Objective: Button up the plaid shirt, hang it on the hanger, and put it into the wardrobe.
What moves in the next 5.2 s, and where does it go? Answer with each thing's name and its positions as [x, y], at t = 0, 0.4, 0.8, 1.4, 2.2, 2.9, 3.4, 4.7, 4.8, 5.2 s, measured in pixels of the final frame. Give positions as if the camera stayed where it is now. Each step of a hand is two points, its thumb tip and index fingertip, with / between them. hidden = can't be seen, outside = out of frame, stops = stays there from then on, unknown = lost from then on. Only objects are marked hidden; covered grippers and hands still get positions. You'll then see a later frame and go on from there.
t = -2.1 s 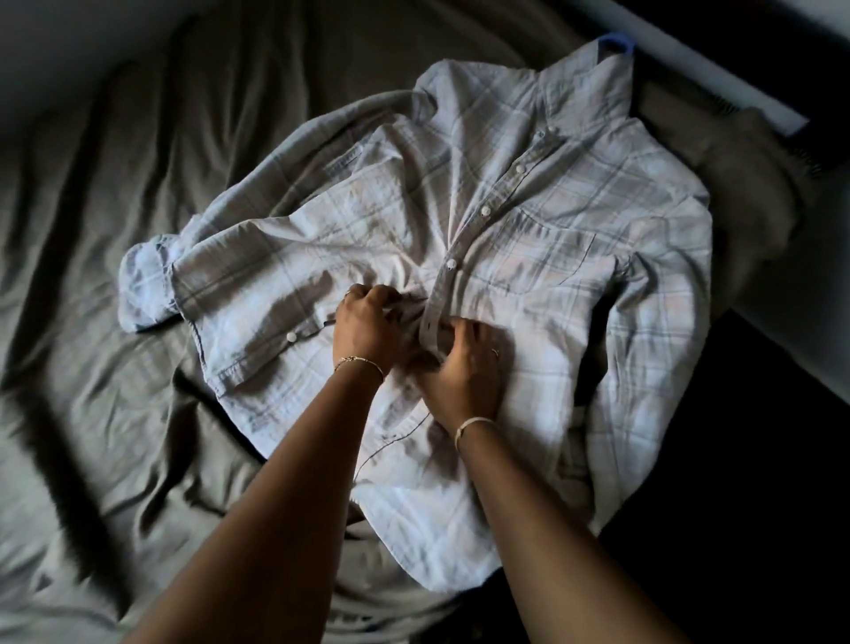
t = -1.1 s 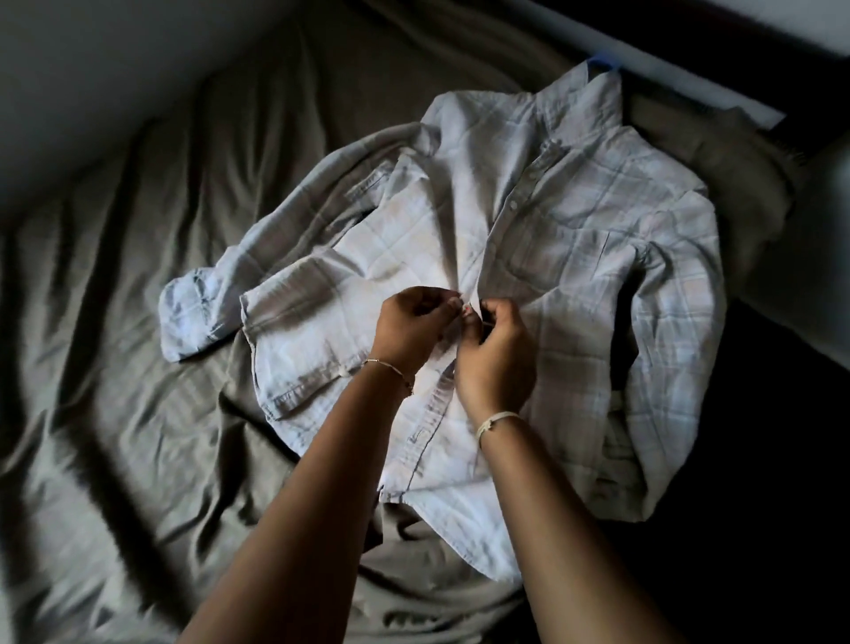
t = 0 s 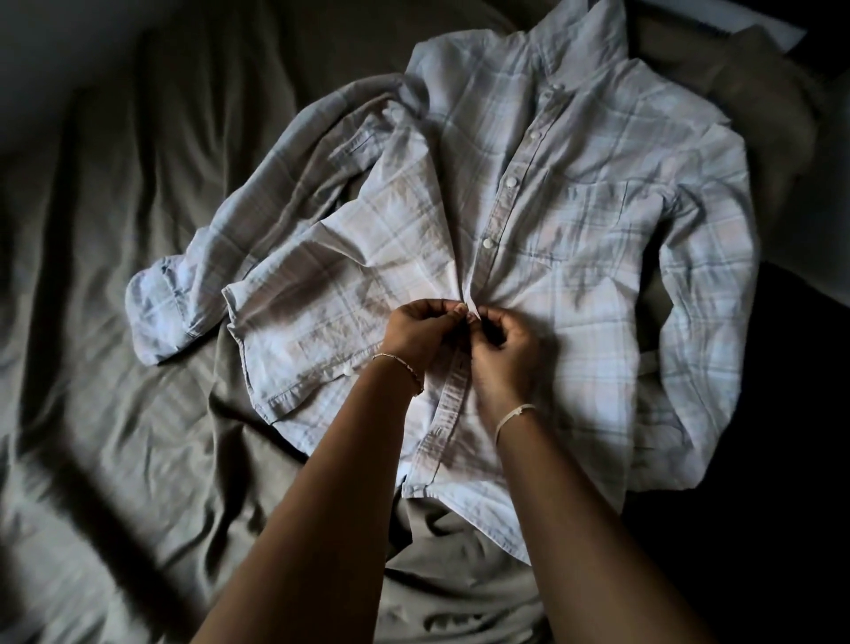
left hand: [463, 315]/[464, 317] [461, 315]/[461, 318] [459, 313]/[456, 318] [451, 313]/[445, 302] [414, 355]/[416, 343] [408, 369]/[413, 349] [456, 381]/[441, 378] [442, 384]/[442, 387] [442, 385]/[443, 389] [444, 378]/[433, 393]
right hand: [471, 325]/[472, 309] [463, 315]/[468, 307] [458, 319]/[462, 309] [449, 345]/[455, 321] [451, 388]/[463, 374] [469, 361]/[477, 356] [456, 376]/[459, 377] [463, 387]/[462, 383] [456, 387]/[455, 381] [442, 394]/[442, 385]

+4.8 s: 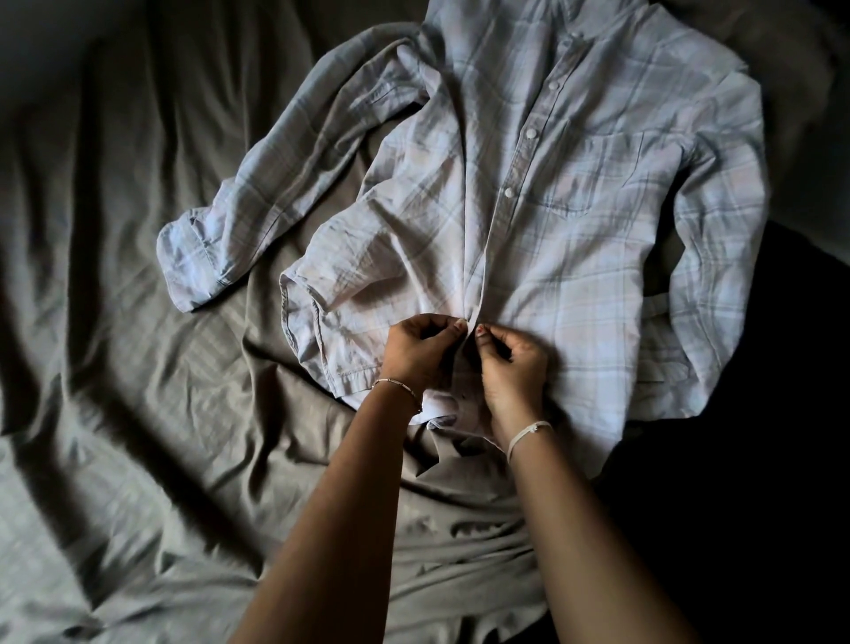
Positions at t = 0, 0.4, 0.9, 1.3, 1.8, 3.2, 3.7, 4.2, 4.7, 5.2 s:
light plaid shirt: [511, 206] [509, 206] [509, 204] [508, 207] [510, 212] [513, 227] stops
left hand: [463, 327]/[463, 331] [464, 321]/[455, 334] [456, 327]/[460, 328] [418, 385]/[412, 362] [421, 381]/[419, 369] [453, 405]/[451, 406] [448, 397]/[447, 400] [459, 397]/[447, 411] [438, 393]/[445, 403] [440, 401]/[436, 397]
right hand: [475, 330]/[473, 325] [462, 337]/[463, 327] [462, 327]/[463, 323] [427, 392]/[461, 364] [471, 385]/[473, 395] [461, 397]/[462, 393] [459, 395]/[455, 394] [448, 399]/[452, 399] [447, 396]/[449, 397] [453, 408]/[451, 389]

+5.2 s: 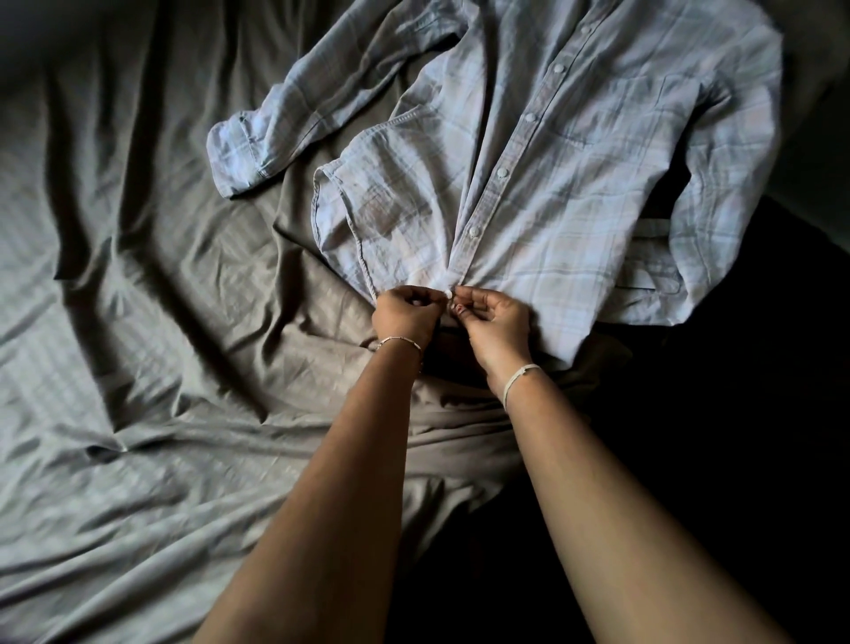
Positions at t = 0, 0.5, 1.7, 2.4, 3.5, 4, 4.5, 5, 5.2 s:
light plaid shirt: [529, 143] [526, 148] [547, 89] [620, 39] outside hidden hidden hidden hidden
left hand: [445, 301]/[441, 297] [441, 301]/[437, 294] [467, 218]/[475, 210] outside outside unknown
right hand: [456, 308]/[457, 292] [448, 301]/[452, 293] [548, 210]/[521, 183] outside outside unknown

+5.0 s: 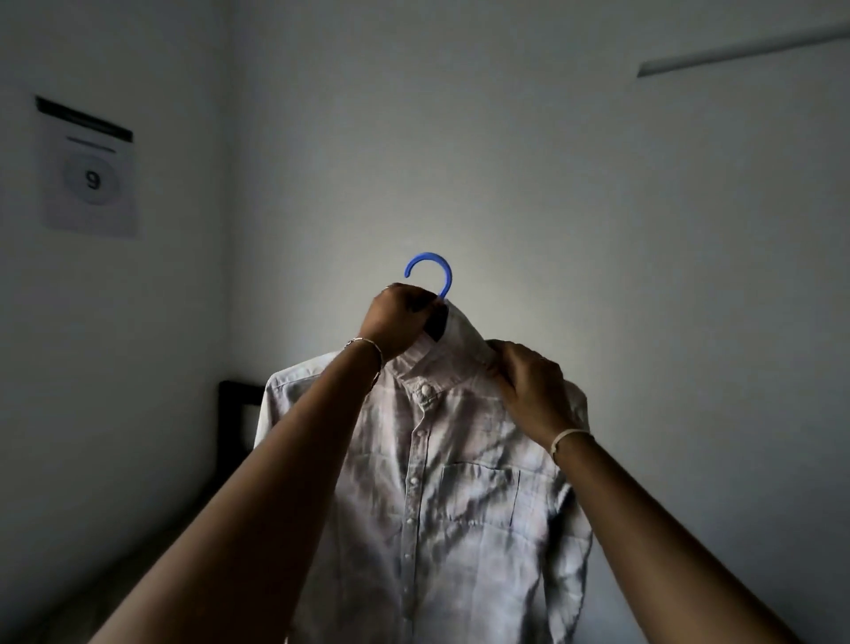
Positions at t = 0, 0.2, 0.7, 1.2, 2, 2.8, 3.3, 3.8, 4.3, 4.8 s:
light plaid shirt: [432, 491] [527, 541] outside outside [705, 581] outside outside outside hidden hidden
blue plastic hanger: [432, 275] [484, 255] [605, 228] [693, 216] [733, 205] [680, 203] [670, 208] [800, 233] hidden hidden
left hand: [439, 301]/[440, 314] [505, 286]/[503, 289] [676, 266]/[655, 280] [532, 340]/[519, 346] [393, 334]/[406, 351] [603, 280]/[563, 310] [731, 242]/[717, 237] outside unknown
right hand: [487, 365]/[485, 347] [539, 336]/[537, 320] [674, 228]/[667, 242] [759, 189]/[752, 212] [785, 187]/[759, 200] [724, 172]/[715, 196] [686, 194]/[710, 229] outside unknown

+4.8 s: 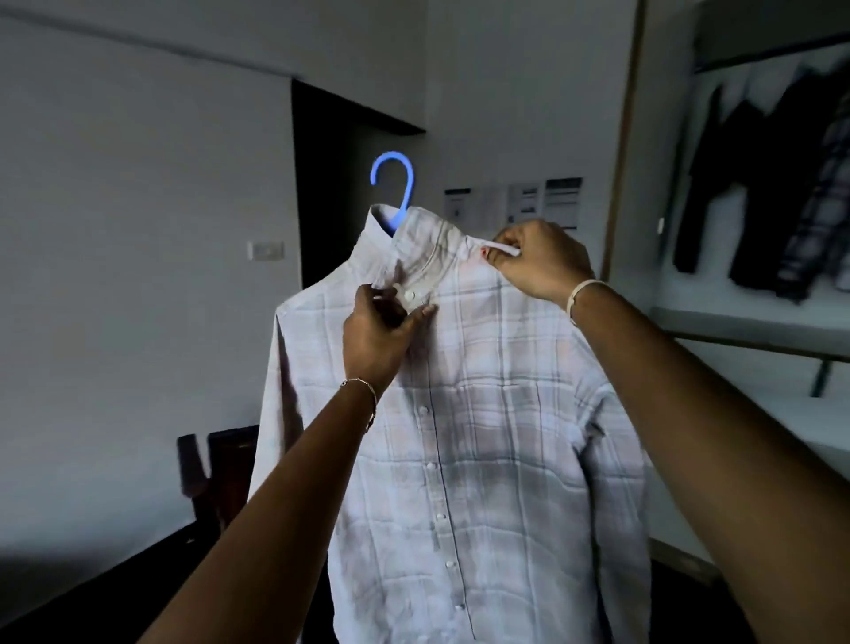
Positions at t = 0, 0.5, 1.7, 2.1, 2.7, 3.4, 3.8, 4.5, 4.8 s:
light plaid shirt: [445, 438] [645, 421] outside outside outside outside outside outside outside
blue plastic hanger: [397, 186] [635, 196] outside outside outside outside outside outside outside
white striped shirt: [843, 252] [843, 252] [843, 252] [843, 252] [843, 252] [843, 252] outside outside outside
left hand: [431, 305]/[396, 300] [613, 276]/[604, 276] outside outside outside outside outside outside outside
right hand: [481, 246]/[493, 257] [716, 257]/[730, 270] outside outside outside outside outside outside outside

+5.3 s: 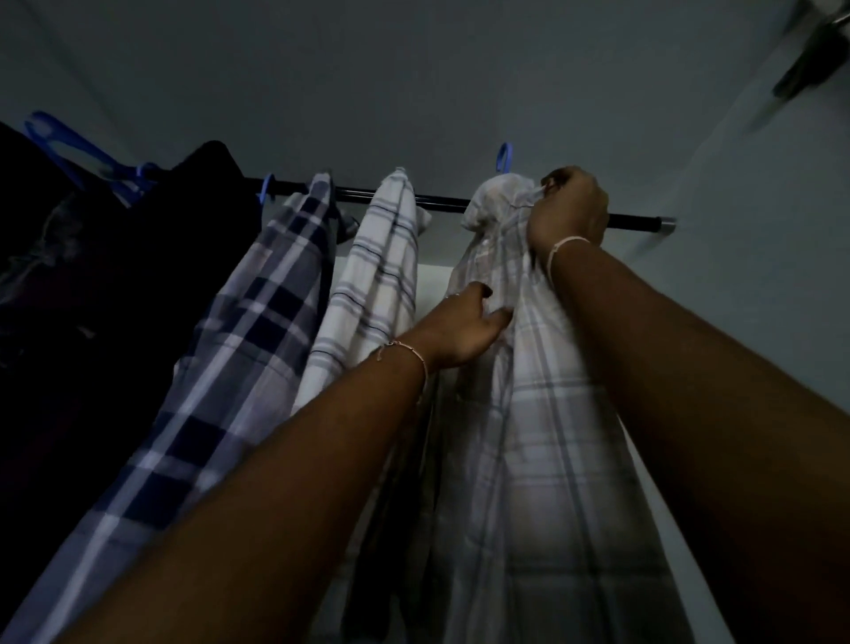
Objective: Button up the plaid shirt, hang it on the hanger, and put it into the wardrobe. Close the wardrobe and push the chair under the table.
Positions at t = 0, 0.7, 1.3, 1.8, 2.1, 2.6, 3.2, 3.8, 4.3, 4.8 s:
light plaid shirt: [538, 418] [543, 427] [528, 449] [521, 504] stops
blue plastic hanger: [505, 158] [497, 211] stops
left hand: [508, 307]/[486, 290] [506, 284]/[504, 297] [527, 333]/[486, 308] [488, 477]/[424, 392] unknown
right hand: [563, 187]/[552, 178] [527, 220]/[529, 216] [487, 277]/[500, 249] [497, 334]/[522, 253] [315, 429]/[389, 257] unknown

